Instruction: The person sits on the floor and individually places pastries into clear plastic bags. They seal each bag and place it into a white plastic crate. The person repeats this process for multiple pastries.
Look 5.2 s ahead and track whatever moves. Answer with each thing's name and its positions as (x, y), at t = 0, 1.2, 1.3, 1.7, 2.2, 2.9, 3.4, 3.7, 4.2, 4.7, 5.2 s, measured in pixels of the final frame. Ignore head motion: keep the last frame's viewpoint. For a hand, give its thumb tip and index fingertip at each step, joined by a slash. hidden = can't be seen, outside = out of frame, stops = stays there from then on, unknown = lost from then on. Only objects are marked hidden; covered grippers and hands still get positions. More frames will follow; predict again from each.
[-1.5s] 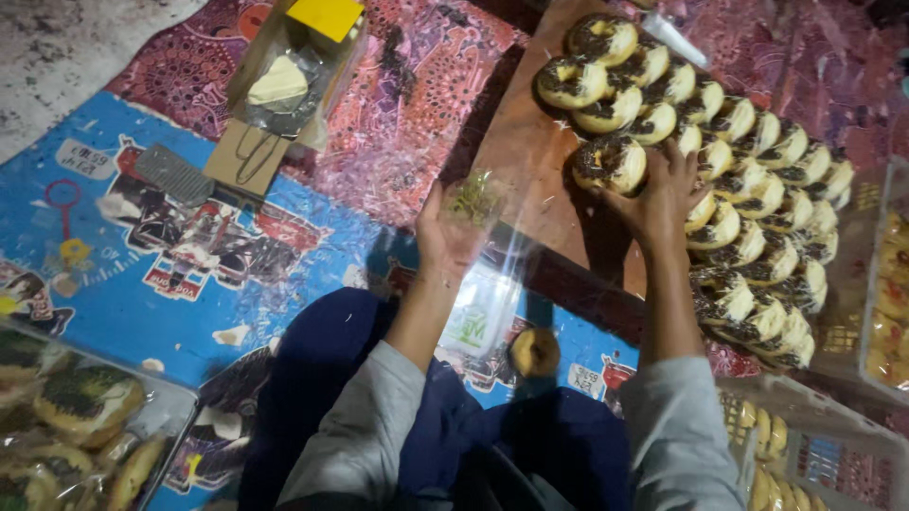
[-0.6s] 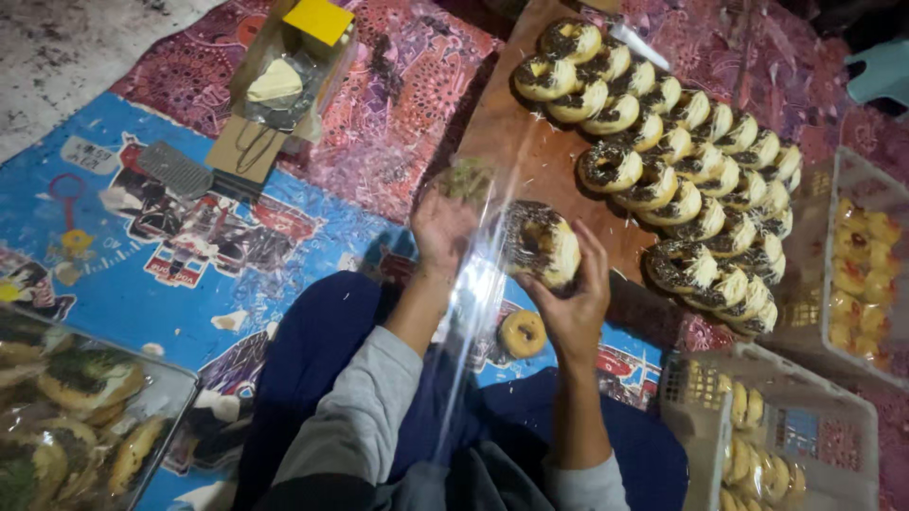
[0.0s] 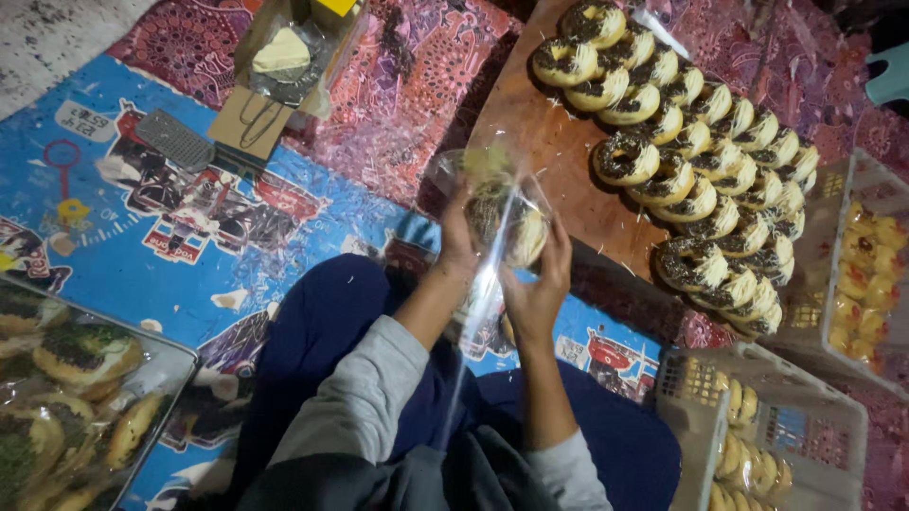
chocolate and cheese donut: (507, 224) (364, 374) (367, 374) (376, 363) (385, 370) (478, 306) (531, 320) stops
clear plastic bag with green logo: (490, 196) (368, 357) (366, 362) (375, 350) (383, 364) (477, 303) (528, 320) stops
chocolate and cheese donut: (625, 159) (625, 159) (625, 159) (625, 159) (625, 159) (625, 159) (625, 159) (625, 159) (625, 159) (625, 159) (631, 187)
clear plastic bag with green logo: hidden hidden hidden hidden hidden hidden (471, 285) (486, 278) (522, 256) (516, 250) (476, 213)
left hand: (471, 181)/(503, 176) (336, 329)/(345, 322) (345, 330)/(350, 318) (337, 334)/(343, 316) (325, 316)/(357, 317) (455, 308)/(449, 307) (476, 254)/(473, 249) (516, 273)/(516, 246) (520, 255)/(523, 244) (517, 221)/(513, 206) (434, 182)/(475, 179)
right hand: (498, 254)/(543, 216) (375, 348)/(375, 334) (371, 352)/(364, 334) (453, 293)/(455, 271) (411, 330)/(400, 317) (488, 296)/(490, 281) (536, 286)/(556, 275) (510, 267)/(508, 260) (540, 271)/(548, 247) (545, 273)/(540, 259) (619, 207)/(656, 176)

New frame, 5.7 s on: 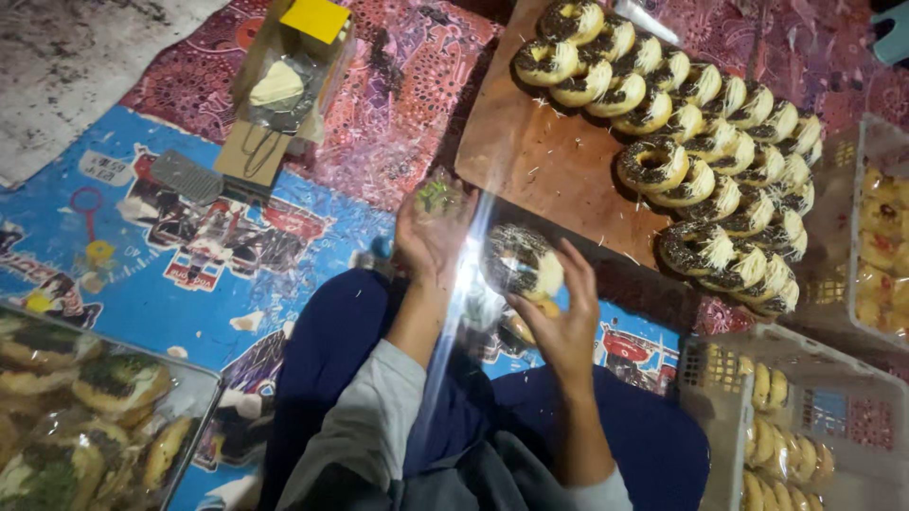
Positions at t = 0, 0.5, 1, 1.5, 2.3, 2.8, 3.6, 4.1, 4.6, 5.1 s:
chocolate and cheese donut: (523, 263) (545, 319) (554, 328) (558, 341) (506, 312) (354, 416) (374, 389) (364, 351) (377, 360) (506, 313)
clear plastic bag with green logo: (445, 210) (450, 238) (466, 250) (503, 279) (497, 304) (358, 392) (374, 376) (362, 342) (369, 354) (502, 311)
left hand: (412, 197)/(430, 183) (395, 223)/(424, 215) (427, 241)/(448, 226) (466, 271)/(486, 234) (514, 412)/(516, 362) (329, 372)/(339, 366) (368, 415)/(342, 378) (317, 375)/(320, 377) (350, 375)/(344, 392) (500, 297)/(479, 298)
right hand: (506, 296)/(544, 247) (534, 352)/(571, 304) (533, 360)/(578, 308) (536, 372)/(576, 332) (505, 341)/(520, 295) (359, 403)/(360, 390) (399, 401)/(394, 351) (423, 340)/(418, 351) (436, 353)/(437, 338) (527, 310)/(539, 304)

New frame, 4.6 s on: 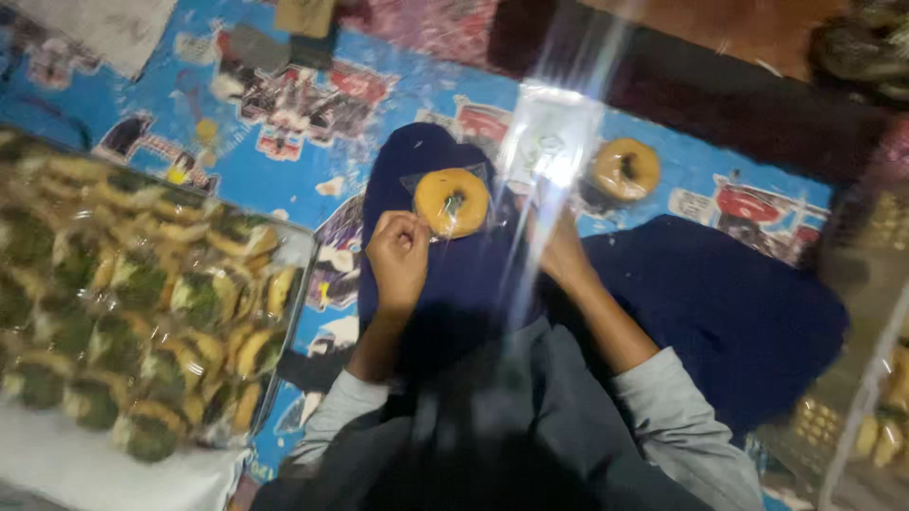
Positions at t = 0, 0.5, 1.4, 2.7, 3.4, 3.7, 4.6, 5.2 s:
chocolate and cheese donut: (626, 168) (628, 165) (631, 160) hidden hidden outside outside outside
clear plastic bag with green logo: (625, 168) (626, 166) (628, 163) hidden hidden outside outside outside
chocolate and cheese donut: (452, 202) (613, 161) (608, 153) (878, 234) outside outside outside outside
clear plastic bag with green logo: (452, 202) (613, 161) (607, 156) (868, 236) outside outside outside outside
donut in clear wrapper: hidden hidden (654, 162) hidden outside outside outside outside
left hand: (425, 214)/(421, 230) (605, 141)/(580, 145) (596, 144)/(605, 144) (760, 179)/(762, 159) (569, 124)/(573, 93) (573, 114)/(575, 97) stops
right hand: (522, 203)/(526, 189) (639, 155)/(660, 149) (690, 127)/(651, 142) outside/(895, 229) outside outside outside outside

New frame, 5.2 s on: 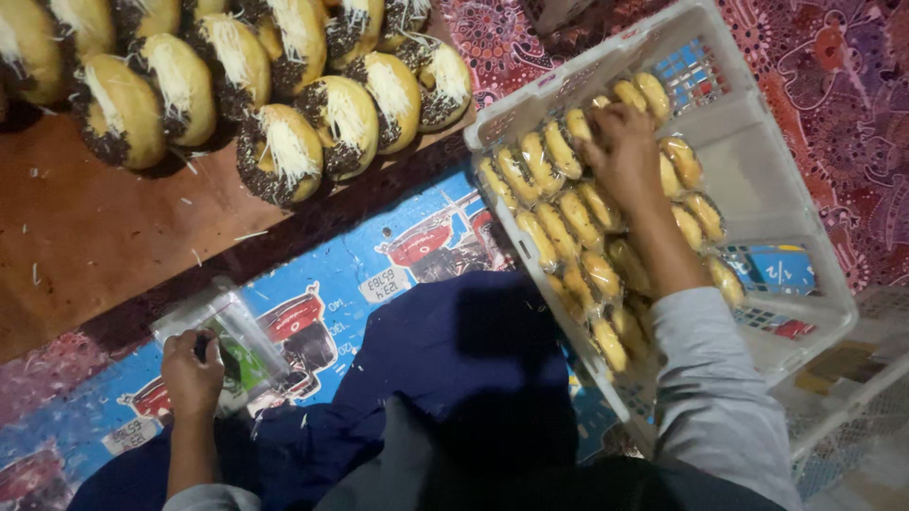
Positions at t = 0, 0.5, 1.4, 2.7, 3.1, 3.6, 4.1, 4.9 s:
clear plastic bag with green logo: (227, 348) (227, 348) (309, 319) (318, 303) (310, 284) (284, 285) (309, 317) (301, 251)
left hand: (213, 341)/(207, 334) (215, 349)/(209, 338) (219, 434)/(199, 424) (208, 370)/(211, 354) (257, 356)/(251, 344) (268, 445)/(171, 436) (231, 419)/(236, 402) (212, 404)/(163, 373)
right hand: (598, 135)/(606, 112) (557, 147)/(562, 128) (218, 400)/(205, 374) (279, 354)/(272, 326) (274, 402)/(259, 394) (241, 397)/(244, 370) (256, 441)/(243, 432) (243, 425)/(187, 400)

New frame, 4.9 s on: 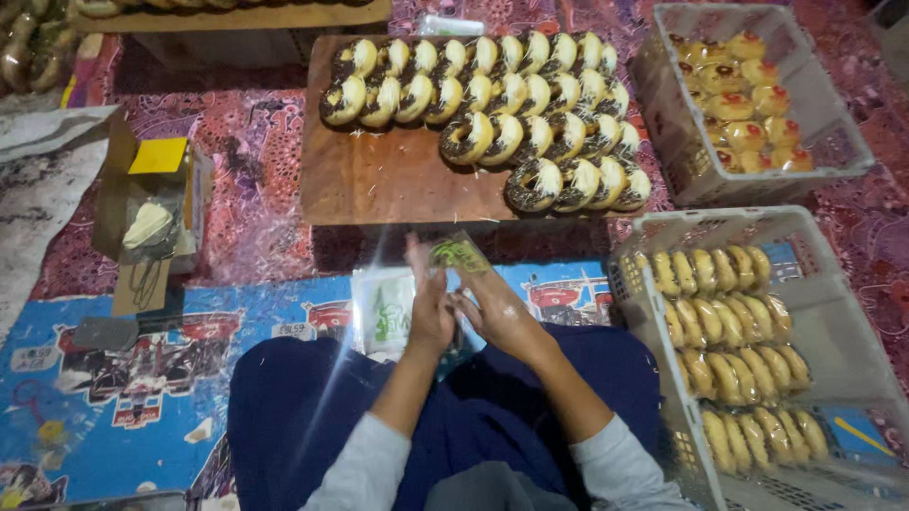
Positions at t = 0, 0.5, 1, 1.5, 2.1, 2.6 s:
chocolate and cheese donut: (534, 185) (534, 185) (480, 273) (439, 264) (350, 389) (313, 475)
clear plastic bag with green logo: (457, 267) (436, 250) (416, 255) (426, 263) (344, 392) (293, 476)
left hand: (448, 279)/(435, 250) (402, 232)/(426, 226) (369, 250)/(398, 229) (453, 293)/(401, 275) (314, 402)/(319, 393) (276, 431)/(280, 423)
right hand: (458, 298)/(455, 259) (543, 228)/(559, 157) (469, 297)/(491, 244) (439, 293)/(457, 247) (369, 386)/(365, 363) (268, 440)/(243, 425)

